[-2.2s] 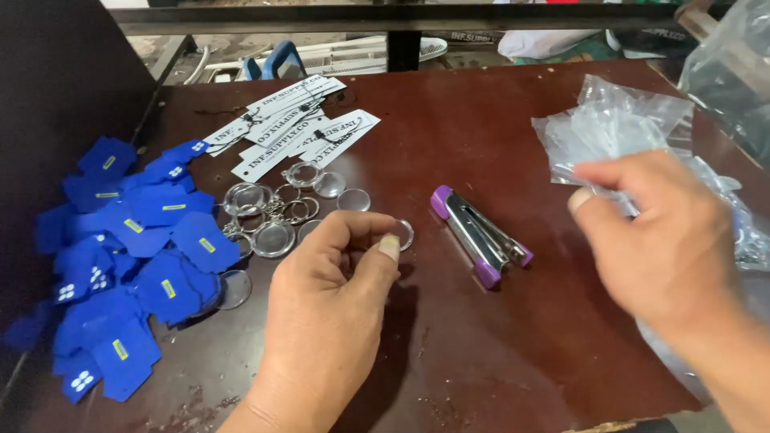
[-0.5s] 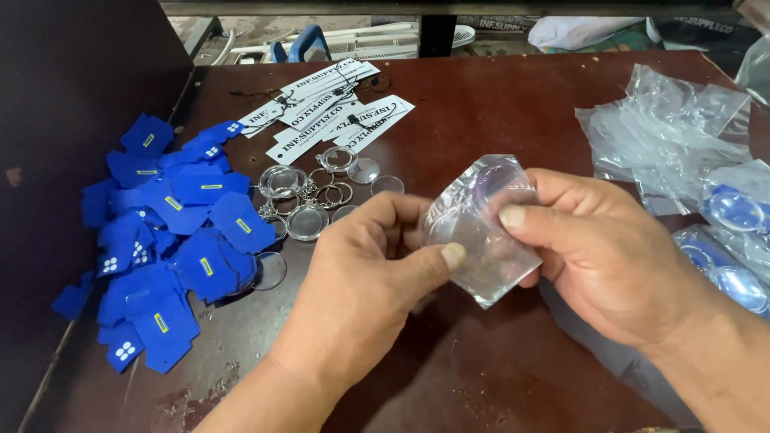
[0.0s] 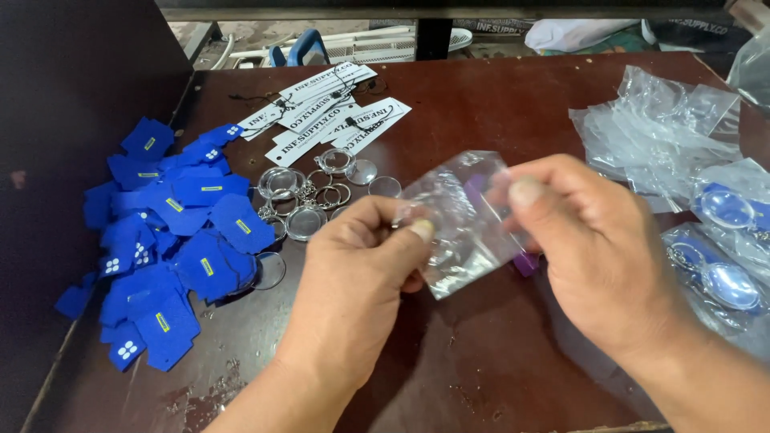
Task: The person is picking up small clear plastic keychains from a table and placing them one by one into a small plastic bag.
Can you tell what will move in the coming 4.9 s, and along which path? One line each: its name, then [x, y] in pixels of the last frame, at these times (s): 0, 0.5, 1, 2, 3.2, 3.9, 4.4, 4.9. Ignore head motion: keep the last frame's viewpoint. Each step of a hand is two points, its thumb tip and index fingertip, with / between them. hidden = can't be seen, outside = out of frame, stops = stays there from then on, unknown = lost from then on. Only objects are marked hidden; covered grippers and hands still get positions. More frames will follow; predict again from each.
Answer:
small clear plastic bag: [460, 224] [429, 226] [437, 244] [461, 271] [479, 277] [484, 281] [477, 271] [454, 247]
purple and metal stapler: [505, 226] [532, 202] [544, 204] stops
left hand: [428, 223]/[423, 231] [394, 228]/[391, 239] [409, 245]/[400, 267] [429, 268]/[434, 270] [431, 263]/[428, 272] [438, 264]/[447, 270] [449, 279]/[438, 291] [417, 237]/[414, 250]
right hand: [518, 185]/[492, 196] [504, 258]/[491, 225] [504, 266]/[501, 221] [495, 295]/[512, 194] [496, 255]/[489, 243] [505, 251]/[497, 254] [492, 258]/[476, 240] [481, 297]/[467, 277]

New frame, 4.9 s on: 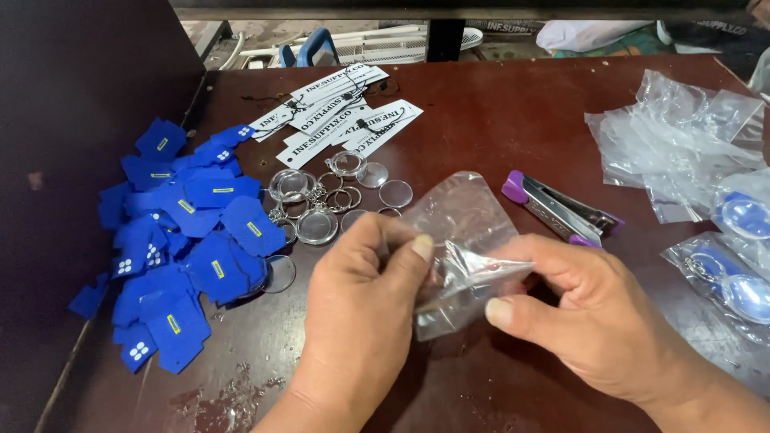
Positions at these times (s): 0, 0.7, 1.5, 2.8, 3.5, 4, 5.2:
small clear plastic bag: [463, 255] [484, 252] [494, 324] [467, 345] [482, 285] [476, 304] [481, 316]
left hand: [425, 244]/[423, 257] [423, 248]/[432, 278] [450, 265]/[435, 303] [442, 248]/[425, 290] [427, 217]/[439, 228] [444, 224]/[433, 252] [454, 236]/[445, 254]
right hand: [490, 306]/[476, 286] [546, 234]/[543, 226] [513, 252]/[501, 185] [493, 255]/[500, 284] [478, 216]/[475, 218] [478, 226]/[486, 249] [483, 221]/[483, 250]

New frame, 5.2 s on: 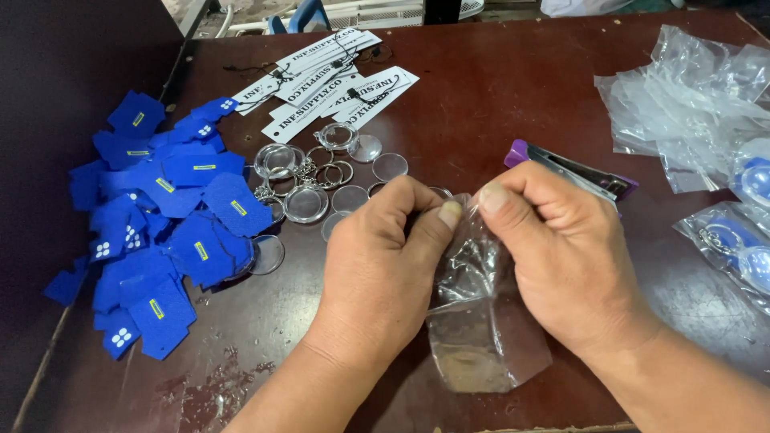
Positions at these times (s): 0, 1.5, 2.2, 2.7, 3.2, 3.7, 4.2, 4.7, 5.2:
small clear plastic bag: [481, 295] [477, 294] [487, 282] [470, 304] [467, 308] [469, 309] [469, 306] [471, 304] [484, 286]
left hand: [452, 210]/[442, 230] [441, 209]/[437, 227] [440, 206]/[436, 232] [440, 214]/[441, 226] [436, 210]/[440, 225] stops
right hand: [483, 193]/[483, 224] [479, 210]/[480, 219] [543, 169]/[493, 143] [462, 229]/[465, 233] [458, 232]/[457, 233] [460, 231]/[463, 231] [465, 227]/[464, 226] [465, 225]/[464, 225] [484, 197]/[480, 183]

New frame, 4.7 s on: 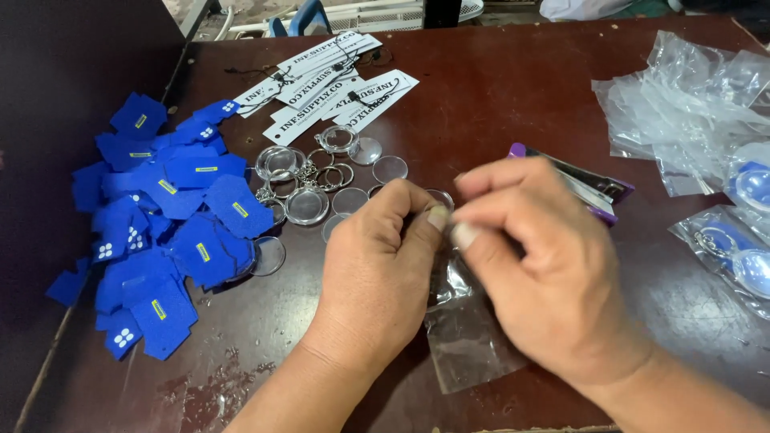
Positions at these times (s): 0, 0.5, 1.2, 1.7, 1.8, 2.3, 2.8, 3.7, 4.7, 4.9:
small clear plastic bag: [469, 306] [482, 288] [485, 292] [487, 292] [478, 297] [486, 294] [483, 300] [478, 299] [480, 314] [483, 312]
left hand: [435, 214]/[437, 230] [434, 210]/[430, 232] [436, 212]/[430, 236] [437, 214]/[436, 234] [438, 213]/[434, 234] [440, 215]/[436, 234] [441, 220]/[435, 241] [433, 219]/[429, 231] [451, 230]/[446, 239] [452, 226]/[446, 240]
right hand: [464, 228]/[463, 228] [483, 199]/[479, 186] [490, 199]/[480, 195] [496, 199]/[488, 202] [474, 220]/[472, 224] [479, 212]/[471, 209] [484, 214]/[475, 212] [484, 216]/[481, 220] [483, 227]/[480, 231] [490, 228]/[486, 233]

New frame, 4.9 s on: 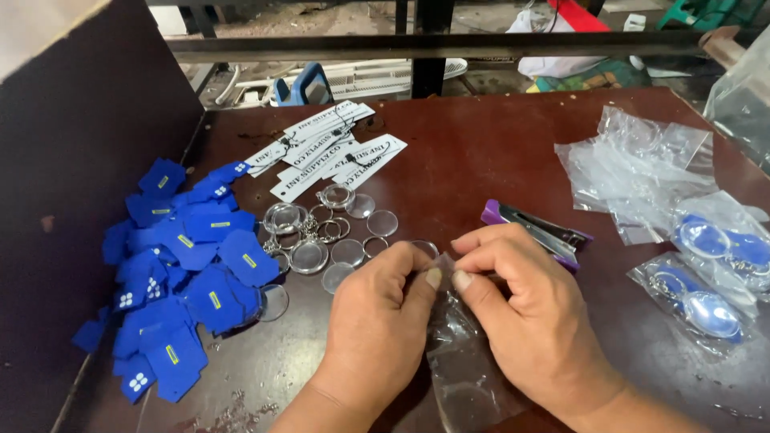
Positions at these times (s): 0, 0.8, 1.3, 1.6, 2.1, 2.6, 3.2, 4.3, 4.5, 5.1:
small clear plastic bag: [463, 351] [474, 351] [458, 361] [464, 356] [473, 352] [472, 354] [474, 359] [469, 296] [456, 271] [457, 274]
left hand: [435, 273]/[430, 286] [435, 279]/[433, 287] [435, 280]/[437, 288] [438, 284]/[437, 285] [440, 281]/[439, 288] [439, 281]/[443, 287] [441, 281]/[445, 283] [410, 256]/[414, 259] [398, 252]/[398, 250] [409, 253]/[409, 255]
right hand: [465, 276]/[462, 280] [475, 265]/[466, 271] [454, 286]/[456, 293] [465, 274]/[470, 282] [479, 262]/[481, 270] [467, 274]/[460, 248] [472, 269]/[465, 271] [517, 234]/[492, 234] [499, 245]/[485, 229] [490, 263]/[476, 245]

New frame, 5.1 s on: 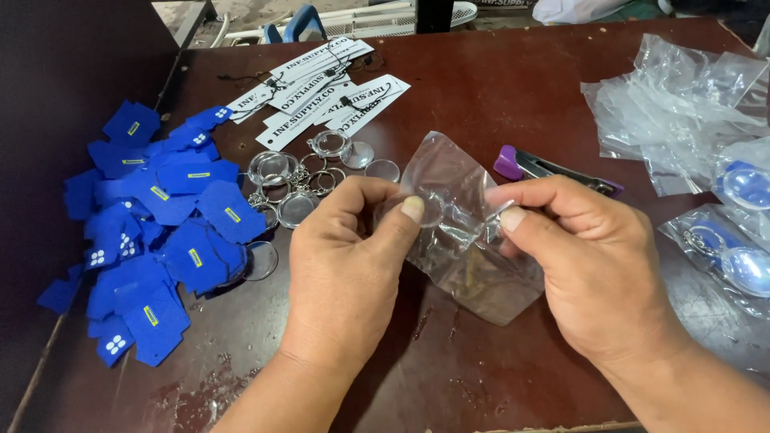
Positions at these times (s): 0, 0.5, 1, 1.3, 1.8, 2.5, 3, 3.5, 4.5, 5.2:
small clear plastic bag: [467, 229] [456, 209] [443, 179] [432, 165] [419, 152] [392, 150] [413, 167] [441, 247] [400, 186] [431, 242]
left hand: [413, 204]/[412, 207] [396, 201]/[391, 198] [379, 208]/[364, 162] [367, 202]/[354, 160] [380, 207]/[360, 170] [345, 207]/[328, 189] [348, 208]/[338, 196] [368, 230]/[379, 195] [364, 205]/[358, 207] [385, 205]/[389, 195]
right hand: [505, 216]/[489, 195] [551, 188]/[549, 137] [577, 177]/[550, 136] [549, 192]/[546, 146] [491, 177]/[462, 173] [426, 229]/[420, 207] [513, 168]/[473, 151] [596, 135]/[479, 143] [462, 203]/[463, 201] [469, 211]/[461, 209]

